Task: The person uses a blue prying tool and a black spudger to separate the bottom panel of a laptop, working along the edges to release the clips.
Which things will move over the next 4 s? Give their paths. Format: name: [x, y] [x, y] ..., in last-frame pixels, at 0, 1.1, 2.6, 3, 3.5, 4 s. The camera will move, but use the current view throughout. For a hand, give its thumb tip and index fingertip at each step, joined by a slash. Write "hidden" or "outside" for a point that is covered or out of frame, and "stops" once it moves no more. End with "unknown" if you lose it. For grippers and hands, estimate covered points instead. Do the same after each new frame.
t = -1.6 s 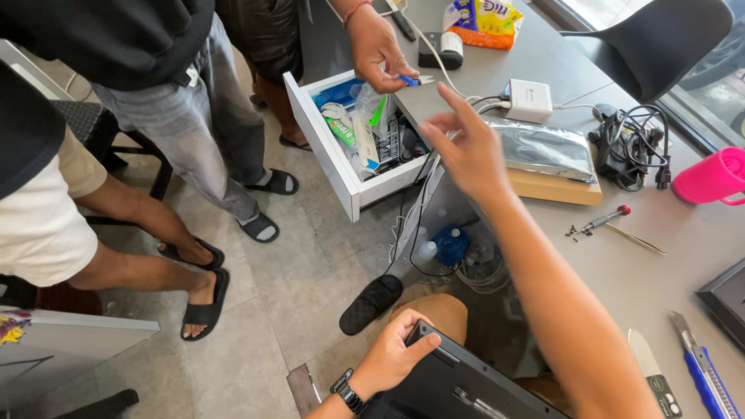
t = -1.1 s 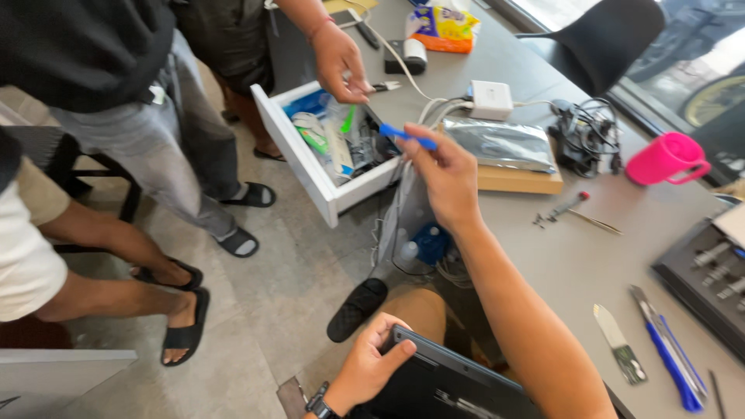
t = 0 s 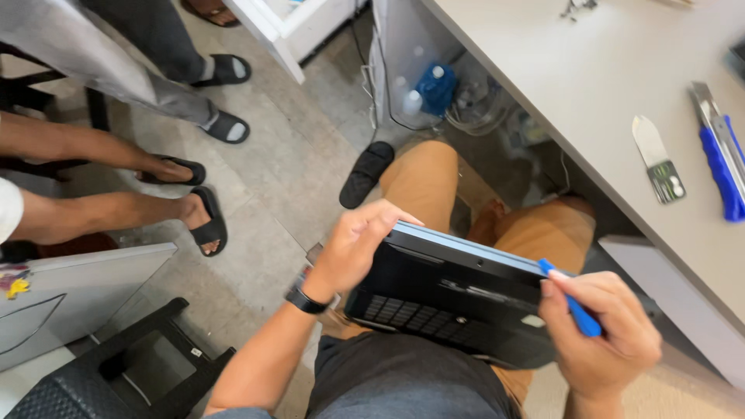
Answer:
black laptop: [454, 297] [494, 318] [489, 318] [486, 322] [494, 328] [492, 323]
blue plastic prying tool: [570, 299] [562, 341] [526, 332] [526, 340] [547, 345] [659, 374]
left hand: [397, 221]/[419, 237] [521, 284]/[487, 269] [516, 303]/[481, 271] [513, 309]/[481, 279] [503, 301]/[474, 279] [495, 295]/[462, 270]
right hand: [550, 281]/[558, 283] [553, 326]/[562, 332] [522, 316]/[532, 322] [523, 324]/[530, 331] [551, 333]/[553, 343] [664, 361]/[664, 364]

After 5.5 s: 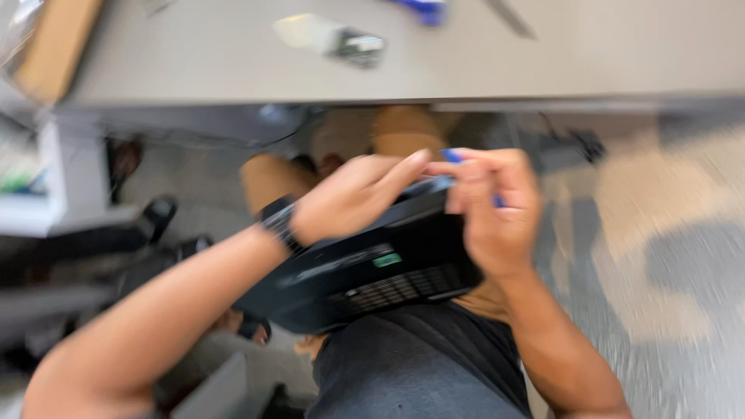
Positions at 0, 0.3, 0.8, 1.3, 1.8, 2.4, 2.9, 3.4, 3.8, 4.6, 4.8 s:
black laptop: [367, 262] [324, 286] [327, 272] [244, 351] [291, 305] [317, 279] [316, 278] [341, 263] [341, 272] [338, 272] [334, 272]
blue plastic prying tool: [475, 178] [498, 132] [483, 90] [224, 283] [236, 19] [235, 36] [235, 36] [235, 36] [235, 36] hidden hidden
blue-handled utility knife: [419, 7] [419, 7] [419, 7] [419, 7] [419, 7] outside [486, 138] [504, 191] [507, 216] [509, 215] [502, 218]
left hand: [427, 162]/[415, 209] [241, 218]/[309, 254] [196, 283]/[225, 295] [178, 320]/[210, 336] [230, 297]/[235, 304] [200, 272]/[234, 283] [235, 254]/[233, 279] [238, 233]/[245, 251] [292, 277]/[272, 246] [309, 278]/[287, 259] [314, 277]/[294, 257]
right hand: [476, 172]/[462, 184] [494, 162]/[493, 171] [472, 110]/[475, 117] [169, 336]/[164, 334] [194, 57]/[206, 49] outside [468, 132]/[487, 118] [481, 175]/[481, 155] [490, 193]/[490, 177] [494, 190]/[495, 179] [487, 196]/[486, 180]

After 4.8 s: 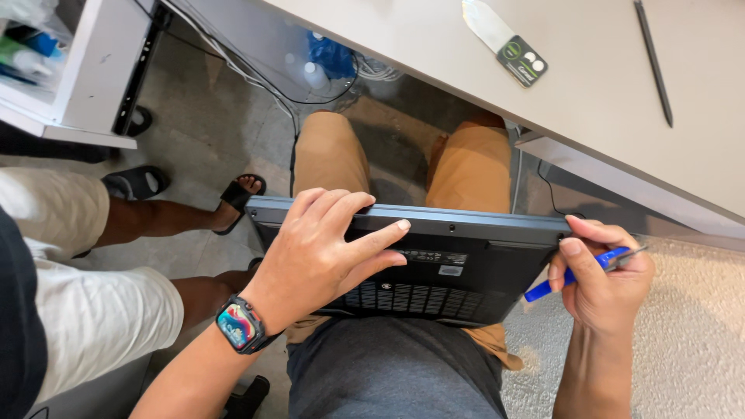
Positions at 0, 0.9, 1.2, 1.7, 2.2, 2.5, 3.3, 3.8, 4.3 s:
black laptop: [402, 262] [402, 261] [403, 264] [393, 273] [382, 274] stops
blue-handled utility knife: [584, 271] [598, 260] [605, 254] [536, 249] [528, 245] [528, 245] [530, 250] [526, 243] [520, 250]
left hand: [405, 261]/[402, 232] [434, 235]/[432, 201] [452, 222]/[430, 230] [433, 230]/[445, 242] [434, 235]/[426, 247] [433, 234]/[423, 247] [434, 237]/[417, 248] [432, 235]/[407, 243] [433, 244]/[398, 246]
right hand: [570, 245]/[575, 231] [567, 242]/[575, 224] [591, 247]/[585, 216] [487, 273]/[469, 235] [485, 263]/[471, 228] [486, 264]/[470, 228] [477, 267]/[467, 226] [477, 261]/[459, 218] [471, 271]/[452, 226]

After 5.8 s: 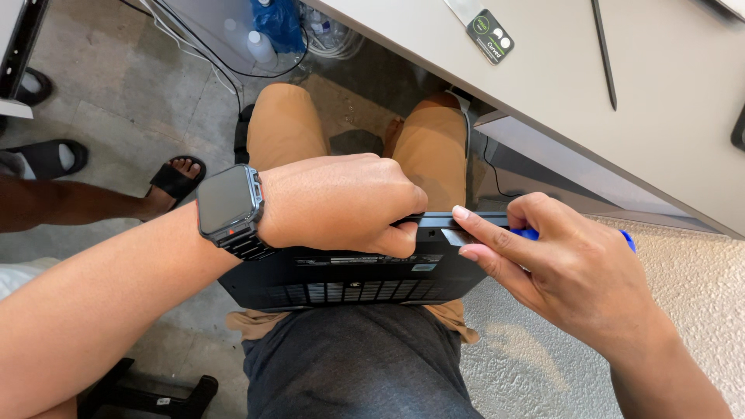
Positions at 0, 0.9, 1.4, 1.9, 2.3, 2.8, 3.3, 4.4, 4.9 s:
black laptop: [359, 260] [354, 260] [356, 258] [358, 250] [350, 242] [351, 244] [354, 245] [365, 244] [347, 244]
blue-handled utility knife: [533, 236] [539, 238] [527, 226] [516, 207] hidden hidden hidden outside outside
left hand: [409, 237]/[379, 230] [406, 239]/[372, 228] [408, 235]/[375, 223] [417, 236]/[407, 207] [415, 242]/[410, 205] [425, 254]/[416, 211] [432, 255]/[418, 214] [457, 228]/[408, 207] [445, 234]/[402, 213]
right hand: [473, 259]/[462, 220] [466, 261]/[449, 213] [463, 248]/[443, 212] [454, 220]/[436, 209] [449, 209]/[430, 197] [448, 213]/[438, 200] [440, 214]/[514, 229] outside outside

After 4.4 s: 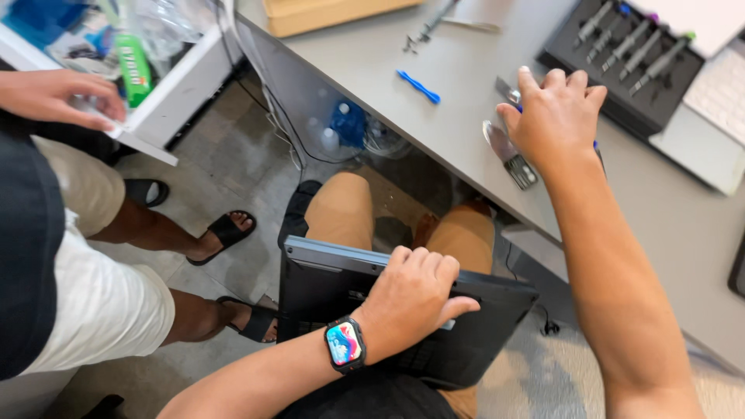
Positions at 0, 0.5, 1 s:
blue plastic prying tool: [418, 86] [440, 102] [582, 300]
right hand: [498, 107]/[516, 81] [455, 105]/[447, 96] [562, 295]/[570, 292]

